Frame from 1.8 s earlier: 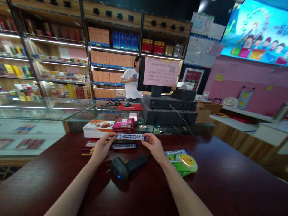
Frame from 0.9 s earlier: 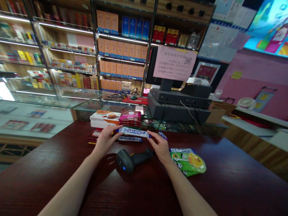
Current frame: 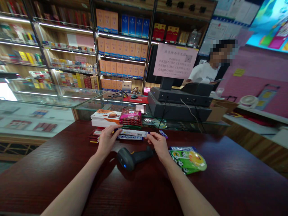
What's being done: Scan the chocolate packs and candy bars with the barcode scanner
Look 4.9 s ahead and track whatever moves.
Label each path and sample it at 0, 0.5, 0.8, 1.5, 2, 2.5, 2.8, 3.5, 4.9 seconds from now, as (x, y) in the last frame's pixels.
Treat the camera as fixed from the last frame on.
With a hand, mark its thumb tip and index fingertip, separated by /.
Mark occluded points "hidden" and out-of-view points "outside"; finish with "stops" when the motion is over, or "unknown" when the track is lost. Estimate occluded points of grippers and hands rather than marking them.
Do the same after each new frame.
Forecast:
black handheld barcode scanner: (133, 158) (133, 158) (133, 158) (133, 158) (132, 158) (131, 158) (133, 150) (138, 144) (132, 162)
blue and white candy bar: (134, 133) (134, 132) (133, 134) (130, 132) (127, 130) (124, 128) (123, 128) (121, 126) (123, 127)
left hand: (121, 130)/(123, 127) (125, 135)/(127, 125) (125, 135)/(128, 128) (122, 134)/(125, 127) (119, 132)/(121, 125) (116, 131)/(118, 124) (115, 130)/(117, 123) stops
right hand: (147, 135)/(145, 135) (146, 134)/(146, 134) (145, 135)/(145, 135) (148, 134)/(148, 131) (140, 163)/(138, 145) (140, 163)/(133, 150) (141, 156)/(136, 141) (143, 152)/(139, 140) (139, 171)/(133, 153)

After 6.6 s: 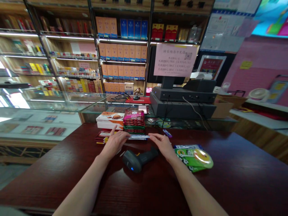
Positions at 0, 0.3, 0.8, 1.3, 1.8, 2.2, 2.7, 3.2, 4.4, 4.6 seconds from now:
left hand: (128, 138)/(130, 137) (127, 141)/(129, 143) (125, 141)/(127, 143) (124, 141)/(127, 143) (124, 141)/(128, 142) (118, 136)/(123, 126) (118, 136)/(122, 127) (121, 139)/(124, 131) (154, 132)/(157, 133) (166, 137)/(170, 139)
right hand: (150, 136)/(148, 135) (148, 142)/(146, 140) (148, 142)/(145, 142) (146, 143)/(145, 147) (148, 140)/(146, 139) (147, 141)/(144, 134) (148, 141)/(144, 135) (155, 134)/(152, 129) (192, 140)/(187, 137) (193, 140)/(188, 140)

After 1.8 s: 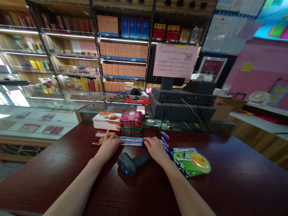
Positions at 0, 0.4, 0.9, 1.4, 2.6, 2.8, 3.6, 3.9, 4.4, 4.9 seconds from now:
blue and white candy bar: hidden hidden hidden hidden (181, 150) (181, 150) (183, 150) (182, 147) (181, 147) (180, 141)
left hand: (120, 142)/(124, 143) (114, 138)/(119, 127) (114, 138)/(119, 128) (117, 140)/(120, 132) (151, 133)/(155, 135) (163, 139)/(168, 142) (179, 160)/(182, 154) (181, 154)/(179, 156) (172, 149)/(175, 147) (169, 139)/(174, 132)
right hand: (145, 142)/(143, 140) (144, 143)/(141, 136) (145, 143)/(141, 137) (152, 136)/(150, 131) (190, 143)/(185, 140) (191, 143)/(186, 142) (193, 144)/(187, 146) (194, 141)/(185, 142) (191, 151)/(184, 141) (192, 144)/(188, 139)

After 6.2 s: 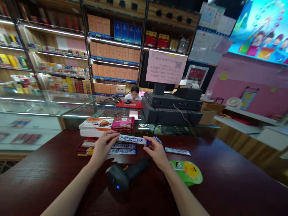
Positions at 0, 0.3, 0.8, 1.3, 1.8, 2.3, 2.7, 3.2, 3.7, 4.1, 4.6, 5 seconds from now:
black handheld barcode scanner: (126, 175) (126, 175) (126, 175) (126, 175) (126, 175) (126, 175) (126, 175) (124, 174) (134, 154) (140, 147) (139, 149) (139, 151)
blue and white candy bar: (133, 140) (133, 140) (133, 142) (133, 143) (133, 143) (129, 139) (124, 136) (124, 136) (123, 135) (122, 134) (121, 131) (121, 131)
left hand: (118, 137)/(119, 134) (120, 141)/(122, 135) (119, 140)/(122, 136) (122, 144)/(123, 137) (121, 145)/(126, 138) (115, 141)/(119, 134) (111, 139)/(114, 132) (111, 138)/(114, 132) (110, 138)/(113, 131) (109, 137)/(112, 130) (107, 135)/(109, 129) (106, 136)/(109, 128)
right hand: (144, 147)/(143, 138) (148, 143)/(145, 140) (146, 143)/(145, 139) (146, 143)/(146, 140) (145, 143)/(145, 139) (149, 144)/(149, 136) (134, 184)/(127, 162) (131, 181)/(122, 164) (139, 160)/(135, 144) (145, 154)/(143, 138) (144, 156)/(141, 140) (143, 157)/(140, 141)

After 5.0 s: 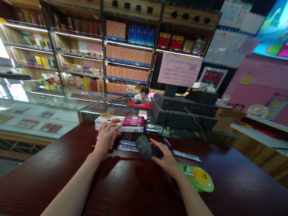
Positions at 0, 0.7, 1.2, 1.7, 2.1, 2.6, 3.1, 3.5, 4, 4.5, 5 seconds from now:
black handheld barcode scanner: (148, 149) (136, 167) stops
blue and white candy bar: (131, 129) (132, 130) (138, 134) (144, 142) (142, 142) (139, 143) (134, 142) (132, 143) (132, 144) (135, 144) (135, 144)
left hand: (119, 131)/(122, 125) (119, 132)/(123, 126) (124, 135)/(128, 129) (130, 140)/(135, 135) (132, 142)/(134, 136) (129, 143)/(132, 137) (125, 141)/(128, 137) (123, 141)/(126, 139) (122, 142)/(125, 142) (121, 142)/(126, 140) (132, 142)/(135, 140)
right hand: (152, 156)/(150, 140) (142, 173)/(135, 156) (152, 146)/(150, 142) (157, 141)/(153, 144) (157, 141)/(153, 142) (153, 149)/(152, 143) (147, 147)/(146, 144) (143, 147)/(142, 143) (143, 148)/(142, 146) (146, 146)/(144, 146) (159, 146)/(156, 145)

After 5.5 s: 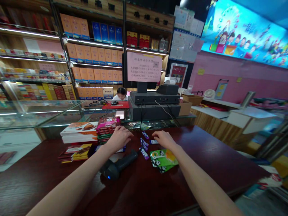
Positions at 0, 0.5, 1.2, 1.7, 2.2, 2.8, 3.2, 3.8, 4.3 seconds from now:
blue and white candy bar: (156, 142) (156, 142) (162, 141) (161, 138) (144, 134) (116, 139) (107, 140) stops
left hand: (130, 139)/(133, 138) (147, 139)/(149, 135) (152, 144)/(153, 138) (149, 140)/(152, 136) (133, 137)/(136, 131) (105, 143)/(108, 136) (96, 145)/(99, 139) (96, 143)/(99, 142) (102, 148)/(103, 137)
right hand: (155, 137)/(152, 136) (168, 141)/(163, 137) (170, 144)/(166, 138) (169, 141)/(165, 136) (155, 136)/(151, 132) (132, 138)/(128, 134) (126, 141)/(119, 136) (126, 138)/(124, 137) (124, 138)/(124, 137)

